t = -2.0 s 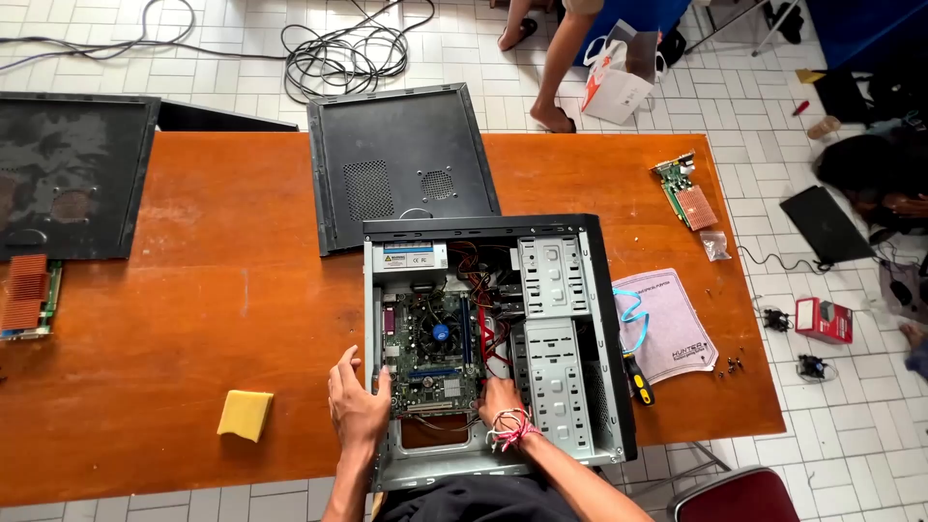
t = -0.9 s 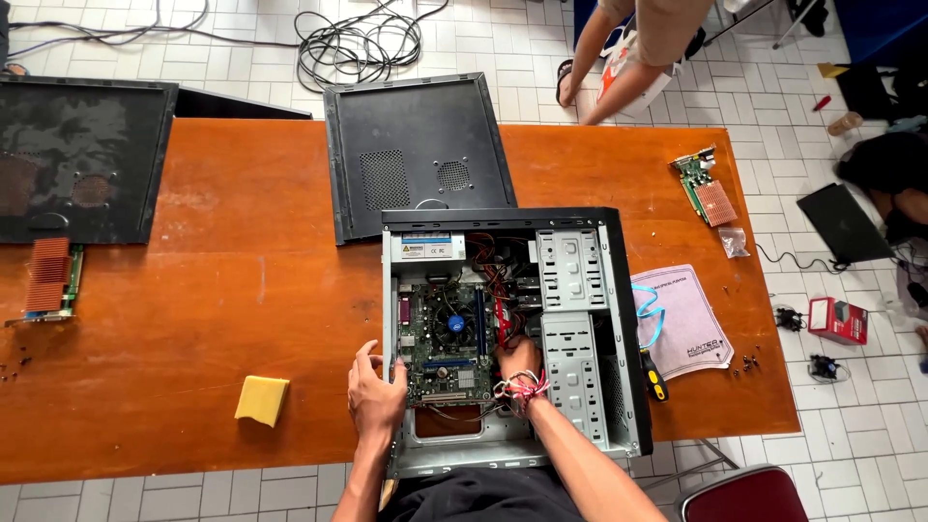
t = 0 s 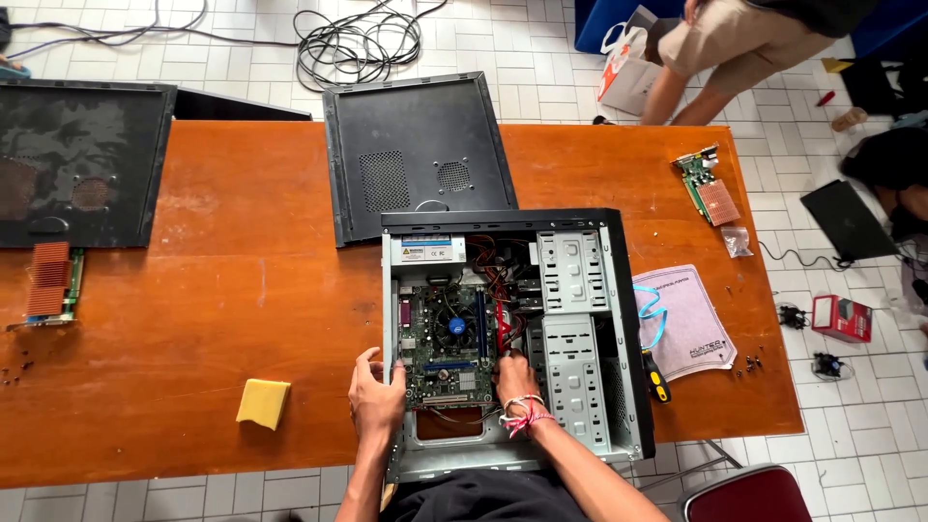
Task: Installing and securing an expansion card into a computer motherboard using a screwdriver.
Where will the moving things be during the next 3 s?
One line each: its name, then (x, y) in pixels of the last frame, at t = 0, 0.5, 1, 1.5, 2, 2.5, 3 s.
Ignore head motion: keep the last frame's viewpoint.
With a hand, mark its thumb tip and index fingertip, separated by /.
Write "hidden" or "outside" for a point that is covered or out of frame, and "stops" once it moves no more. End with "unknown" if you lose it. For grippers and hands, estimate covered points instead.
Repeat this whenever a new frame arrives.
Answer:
red SATA cables: (503, 334) (503, 335) (500, 335) (504, 352) stops
left hand: (397, 362)/(378, 350) (394, 364)/(386, 347) (393, 365)/(388, 348) (397, 360)/(384, 351) (398, 359)/(383, 350) (393, 361)/(397, 350) (389, 371)/(398, 361)
right hand: (510, 369)/(496, 377) (507, 371)/(501, 367) (497, 382)/(492, 374) (515, 393)/(512, 380) (614, 357)/(643, 349) stops

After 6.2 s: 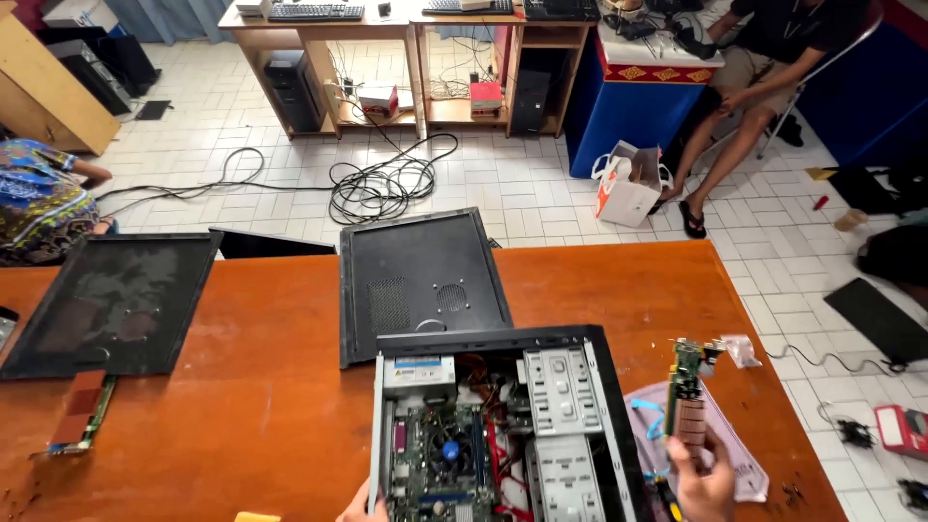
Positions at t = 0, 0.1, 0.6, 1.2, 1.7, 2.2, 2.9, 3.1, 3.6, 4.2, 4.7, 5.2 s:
green graphics card with copper heatsink: (687, 396) (667, 407) (503, 471) (444, 504) (440, 512) (438, 515) outside outside (467, 485) (500, 474) stops
left hand: (377, 490)/(380, 479) (377, 484)/(371, 468) (370, 471)/(348, 439) (409, 490)/(409, 489) (400, 491)/(404, 488) (401, 489)/(403, 478) (405, 508)/(414, 488) (408, 506)/(412, 478) (396, 492)/(397, 478) (338, 499)/(375, 487) (343, 488)/(364, 485) (358, 485)/(373, 484)
right hand: (676, 439)/(700, 426) (653, 456)/(674, 438) (509, 517)/(532, 474) outside/(486, 485) outside/(482, 485) outside/(482, 485) outside outside outside/(500, 510) (503, 500)/(509, 487) (512, 495)/(513, 493) (520, 490)/(515, 494)

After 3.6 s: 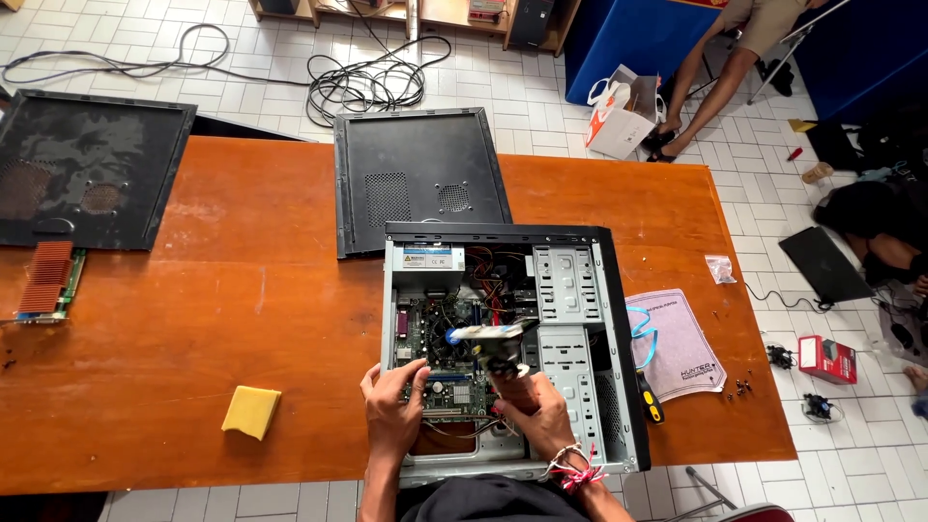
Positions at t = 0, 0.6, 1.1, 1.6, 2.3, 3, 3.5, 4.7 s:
green graphics card with copper heatsink: (502, 362) (532, 353) (536, 356) (536, 355) (531, 357) (495, 350) (466, 342) (443, 384)
left hand: (427, 374)/(426, 364) (377, 377)/(408, 369) (379, 368)/(397, 368) (392, 367)/(404, 368) (406, 368)/(415, 370) (346, 373)/(364, 358) (358, 373)/(368, 358) (386, 357)/(386, 351)
right hand: (497, 404)/(517, 394) (521, 385)/(523, 377) (529, 381)/(527, 382) (538, 376)/(530, 382) (552, 369)/(525, 383) (511, 368)/(497, 371) (475, 378)/(485, 370) (475, 398)/(472, 375)

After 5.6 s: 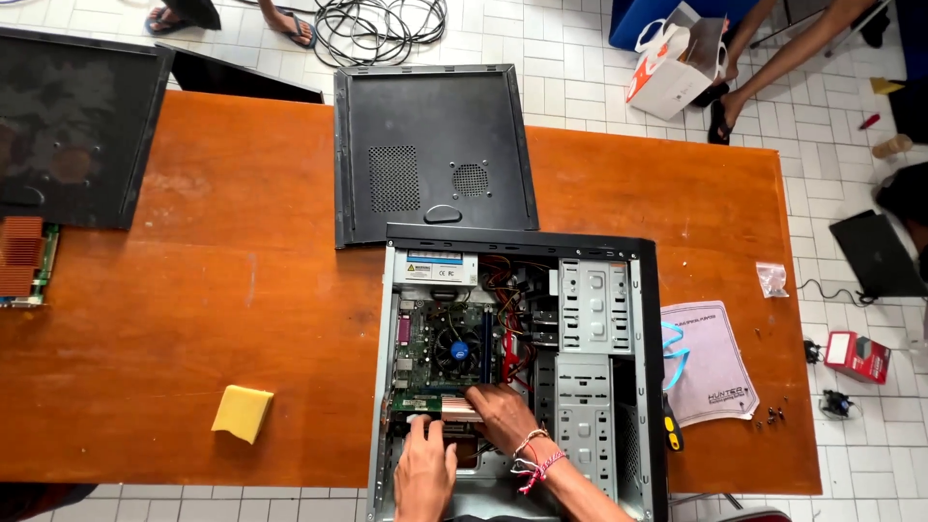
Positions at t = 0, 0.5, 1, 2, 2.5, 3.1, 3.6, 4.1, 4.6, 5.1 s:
left hand: (453, 446)/(440, 425) (457, 459)/(425, 399) (451, 447)/(426, 401) (454, 444)/(436, 398) (397, 415)/(421, 388) (405, 407)/(408, 413) (396, 423)/(407, 412) (400, 417)/(406, 417) (408, 405)/(376, 359) (394, 397)/(387, 404)
right hand: (488, 413)/(469, 398) (486, 419)/(466, 394) (485, 420)/(468, 396) (478, 421)/(470, 396) (474, 413)/(468, 386) (489, 403)/(469, 384) (484, 403)/(469, 384) (486, 400)/(467, 389) (445, 400)/(435, 384) (448, 400)/(434, 385)

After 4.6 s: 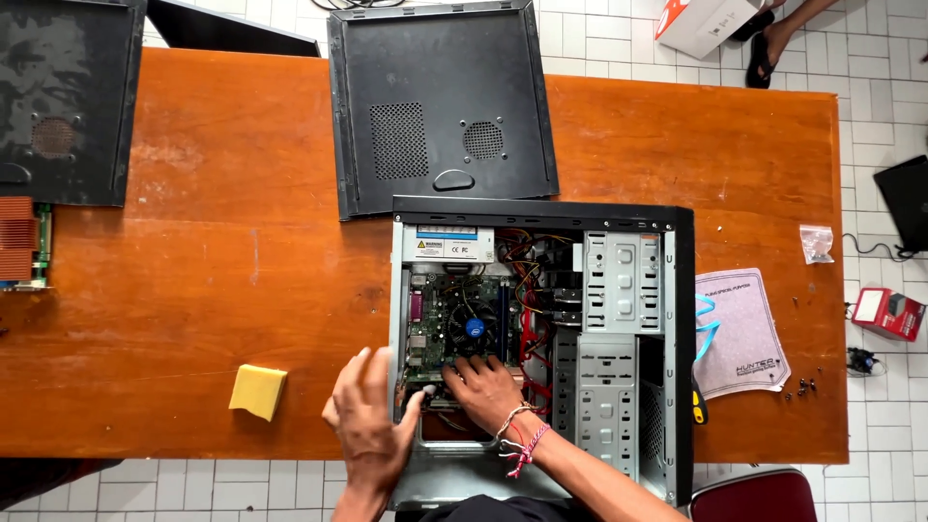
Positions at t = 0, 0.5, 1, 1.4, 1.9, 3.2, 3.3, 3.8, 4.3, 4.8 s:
green graphics card with copper heatsink: (457, 378) (458, 379) (457, 380) (454, 378) (450, 381) (422, 449) (423, 455) (431, 454) (437, 457) (430, 442)
red SATA cables: (528, 351) (528, 351) (528, 351) (528, 351) (528, 351) (528, 351) (529, 357) (531, 362) (536, 375) (557, 390)
left hand: (419, 395)/(383, 351) (405, 388)/(398, 391) (402, 384)/(399, 403) (403, 388)/(399, 401) (400, 386)/(401, 395) (420, 459)/(423, 454) (413, 463)/(423, 470) (421, 459)/(421, 444) (429, 460)/(440, 481) (427, 454)/(432, 444)
right hand: (458, 383)/(447, 367) (462, 382)/(447, 366) (461, 382)/(447, 369) (464, 389)/(469, 364) (504, 382)/(484, 376) (505, 388)/(505, 386) (498, 381)/(500, 386) (497, 371)/(501, 381) stops

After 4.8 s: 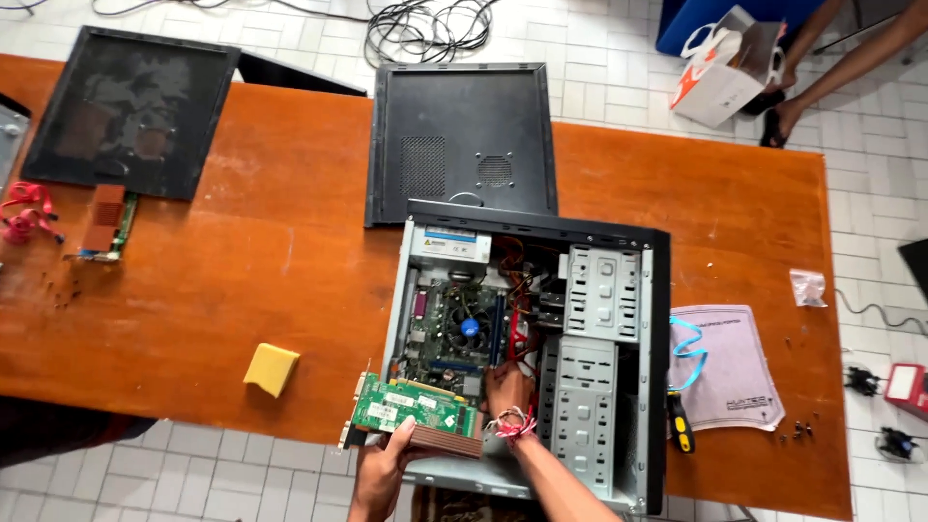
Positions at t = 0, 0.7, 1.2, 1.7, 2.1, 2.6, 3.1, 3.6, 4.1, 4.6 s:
green graphics card with copper heatsink: (415, 413) (436, 411) (437, 414) (432, 418) (432, 420) (442, 426) (335, 387) (318, 401) (442, 414) (460, 401)
red SATA cables: (516, 341) (460, 398) stops
left hand: (410, 422)/(416, 417) (432, 420)/(444, 434) (420, 427)/(446, 384) (440, 428)/(452, 419) (432, 430)/(450, 419) (436, 439)/(444, 454) (309, 391)/(334, 364) (283, 415)/(315, 384) (430, 419)/(447, 414) (450, 391)/(466, 402)
right hand: (487, 365)/(492, 379) (495, 391)/(488, 401) (482, 440)/(490, 410) (437, 396)/(442, 384) (441, 402)/(448, 400) (485, 425)/(485, 427) (564, 407)/(590, 370) (565, 437)/(568, 436) (474, 505)/(507, 411) (513, 422)/(506, 394)

